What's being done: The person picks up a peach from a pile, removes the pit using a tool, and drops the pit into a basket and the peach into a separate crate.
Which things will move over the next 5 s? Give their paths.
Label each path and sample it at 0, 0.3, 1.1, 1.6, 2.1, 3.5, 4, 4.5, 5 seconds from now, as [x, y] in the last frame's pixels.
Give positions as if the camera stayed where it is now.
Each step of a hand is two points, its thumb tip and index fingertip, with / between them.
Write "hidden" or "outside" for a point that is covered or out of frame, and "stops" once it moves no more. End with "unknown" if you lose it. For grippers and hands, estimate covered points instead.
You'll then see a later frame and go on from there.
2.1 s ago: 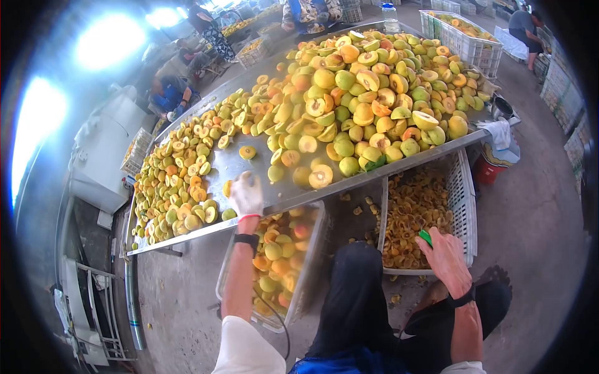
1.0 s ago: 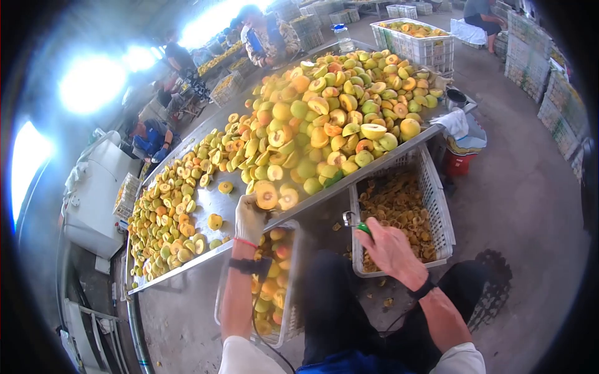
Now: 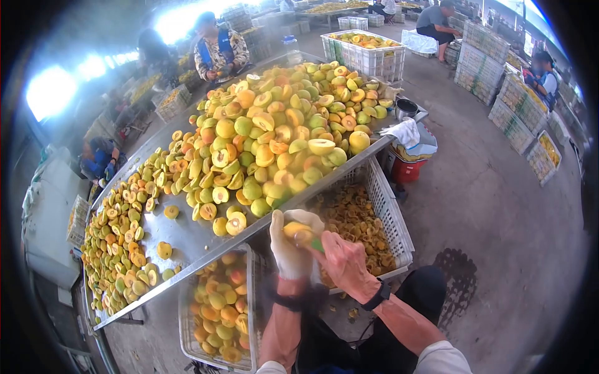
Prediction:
green-handled pitting tool: [314, 244] [315, 246] [343, 239] [348, 249] [335, 248] [334, 247] [333, 263] [334, 266] [335, 271]
yellow-orange peach half: [297, 232] [307, 233] [270, 238] hidden hidden hidden hidden hidden hidden
yellow-green peach half: [236, 223] [236, 223] [236, 223] [236, 223] hidden [321, 244] [324, 257] [330, 255] [330, 262]
left hand: [272, 214]/[305, 219] [277, 216]/[313, 221] [237, 228]/[271, 218] [205, 271]/[200, 267] [243, 223]/[229, 216] [288, 230]/[322, 222] [284, 234]/[328, 237] [305, 232]/[332, 239] [307, 236]/[340, 248]
right hand: [311, 244]/[326, 246] [308, 254]/[314, 242] [337, 247]/[348, 250] [343, 254]/[360, 256] [330, 254]/[345, 253] [329, 255]/[341, 251] [327, 270]/[338, 262] [326, 272]/[324, 262] [328, 278]/[330, 266]

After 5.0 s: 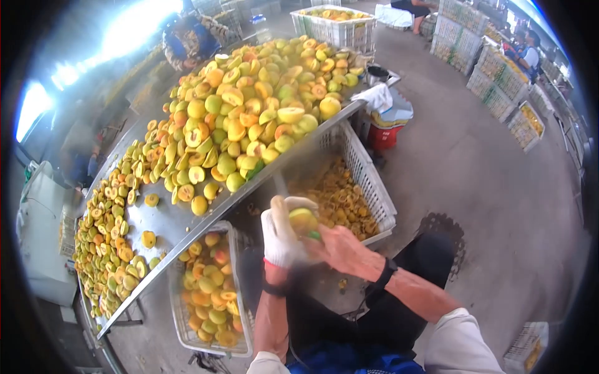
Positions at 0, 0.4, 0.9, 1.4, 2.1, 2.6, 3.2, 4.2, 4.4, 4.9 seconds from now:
green-handled pitting tool: [313, 235] [313, 232] [313, 235] [320, 222] [331, 200] [322, 202] [330, 186] [345, 172] [336, 185] [315, 202]
yellow-green peach half: [302, 222] [302, 218] [308, 221] [306, 204] hidden hidden hidden hidden hidden hidden
orange peach half: hidden hidden hidden hidden hidden hidden [247, 117] [318, 183] [312, 194] [297, 190]
peach pit: hidden hidden hidden hidden hidden hidden hidden [319, 185] [312, 196] [300, 193]
left hand: [276, 195]/[313, 209] [276, 193]/[313, 206] [291, 193]/[319, 209] [275, 186]/[313, 190] [188, 280]/[191, 279] [215, 185]/[211, 179] [256, 120]/[239, 113] [315, 190]/[312, 165] [287, 180]/[314, 179] [268, 179]/[297, 174]
right hand: [306, 242]/[308, 231] [304, 239]/[309, 233] [306, 242]/[301, 229] [316, 224]/[330, 250] [327, 209]/[330, 238] [314, 201]/[325, 228] [323, 185]/[328, 210] [335, 180]/[327, 181] [325, 190]/[327, 184] [310, 210]/[322, 209]

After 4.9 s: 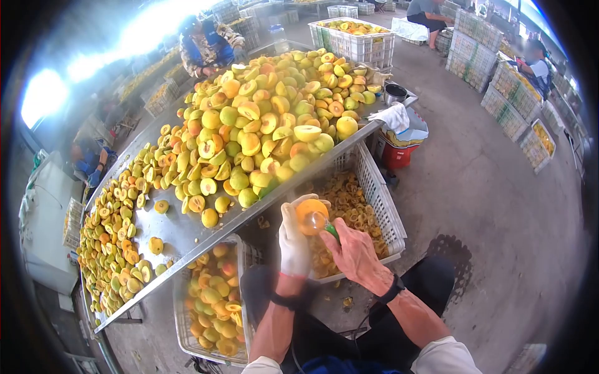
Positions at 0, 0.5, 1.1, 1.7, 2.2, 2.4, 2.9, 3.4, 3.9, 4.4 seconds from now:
green-handled pitting tool: [328, 228] [325, 234] [332, 239] [340, 245] [334, 241] [336, 244] [323, 280] [215, 351] [270, 273] [326, 234]
orange peach half: [312, 216] [312, 219] [325, 226] [300, 209] [328, 222] [323, 218] [218, 299] [197, 360] hidden hidden
peach pit: [314, 220] hidden hidden hidden hidden hidden [293, 274] hidden hidden hidden
left hand: [282, 204]/[312, 199] [285, 210]/[311, 200] [311, 207]/[334, 215] [273, 199]/[299, 193] [318, 218]/[329, 210] [300, 211]/[323, 210] [193, 295]/[213, 279] [186, 360]/[192, 356] [235, 349]/[228, 344] [191, 294]/[190, 284]
right hand: [322, 237]/[335, 235] [319, 239]/[328, 238] [327, 240]/[345, 267] [335, 254]/[341, 256] [330, 246]/[331, 232] [326, 248]/[327, 233] [297, 279]/[294, 266] [217, 357]/[208, 346] [260, 281]/[256, 268] [322, 241]/[332, 234]

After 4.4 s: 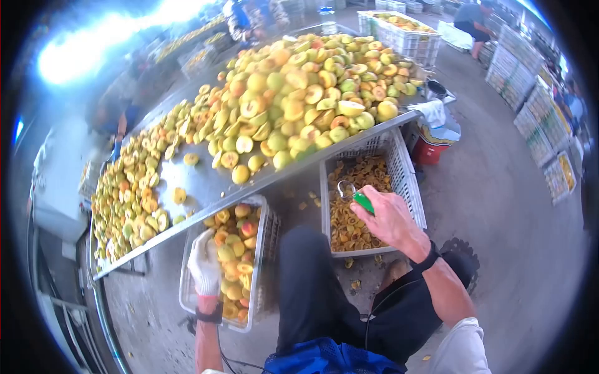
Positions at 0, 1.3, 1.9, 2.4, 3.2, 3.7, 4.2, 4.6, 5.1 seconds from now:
green-handled pitting tool: [360, 199] [367, 169] [367, 180] [341, 182] [356, 172] [350, 174] [356, 176] [354, 180] [366, 190]
orange peach half: hidden hidden [237, 88] [242, 110] [347, 149] [343, 151] [350, 155] [353, 156] [373, 173]
peach pit: hidden hidden hidden [242, 110] [350, 153] [347, 155] hidden hidden hidden
left hand: [210, 243]/[210, 233] [238, 95]/[234, 95] [244, 89]/[233, 85] [229, 114]/[241, 101] [332, 138]/[348, 132] [322, 139]/[340, 135] [324, 139]/[348, 137] [333, 135]/[358, 142] [363, 148]/[378, 164]
right hand: [355, 206]/[366, 201] [367, 174]/[374, 172] [368, 187]/[374, 184] [339, 190]/[349, 189] [347, 179]/[354, 180] [344, 183]/[349, 168] [347, 183]/[352, 174] [347, 185]/[348, 186] [362, 190]/[365, 220]

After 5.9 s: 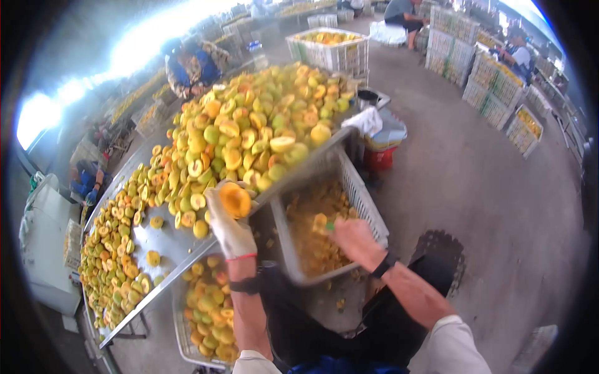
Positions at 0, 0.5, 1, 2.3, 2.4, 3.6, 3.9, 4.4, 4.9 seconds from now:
green-handled pitting tool: [328, 226] [337, 215] [318, 222] [283, 216] [287, 213] [309, 220] [303, 233] [294, 245] [290, 238]
orange peach half: [234, 200] [182, 333] hidden hidden hidden hidden hidden hidden hidden
yellow peach half: hidden hidden hidden [261, 207] [268, 208] [227, 229] hidden hidden hidden
left hand: [204, 193]/[227, 183] [170, 328]/[175, 325] [178, 291]/[175, 286] [239, 199]/[262, 189] [246, 199]/[270, 189] [196, 225]/[222, 207] [204, 306]/[208, 303] [189, 260]/[186, 254] [199, 224]/[192, 217]
right hand: [327, 234]/[338, 230] [331, 218]/[345, 218] [312, 227]/[328, 227] [281, 225]/[292, 218] [284, 223]/[295, 217] [303, 225]/[319, 241] [299, 238]/[318, 238] [291, 249]/[308, 247] [287, 243]/[304, 241]

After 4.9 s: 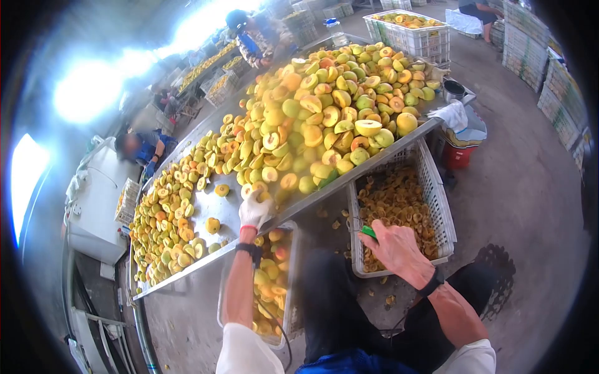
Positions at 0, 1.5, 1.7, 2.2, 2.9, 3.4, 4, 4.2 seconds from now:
green-handled pitting tool: [367, 231] hidden [382, 214] [382, 215] [397, 196] [417, 191] [393, 193] [396, 192]
small yellow peach half: [264, 196] [357, 212] [327, 200] hidden hidden hidden hidden hidden
large pale yellow peach half: [368, 127] [368, 127] [368, 127] [368, 127] [369, 126] [371, 134] [369, 204] [370, 201]
left hand: [268, 199]/[261, 190] [334, 189]/[366, 202] [300, 192]/[326, 180] [246, 272]/[241, 268] [366, 122]/[356, 113] [380, 138]/[366, 123] [376, 217]/[377, 198] [371, 211]/[373, 197]
right hand: [362, 236]/[380, 237] [353, 236]/[367, 263] [381, 217]/[383, 250] [377, 219]/[383, 241] [392, 197]/[393, 219] [412, 191]/[411, 211] [381, 202]/[391, 201] [382, 202]/[386, 196]

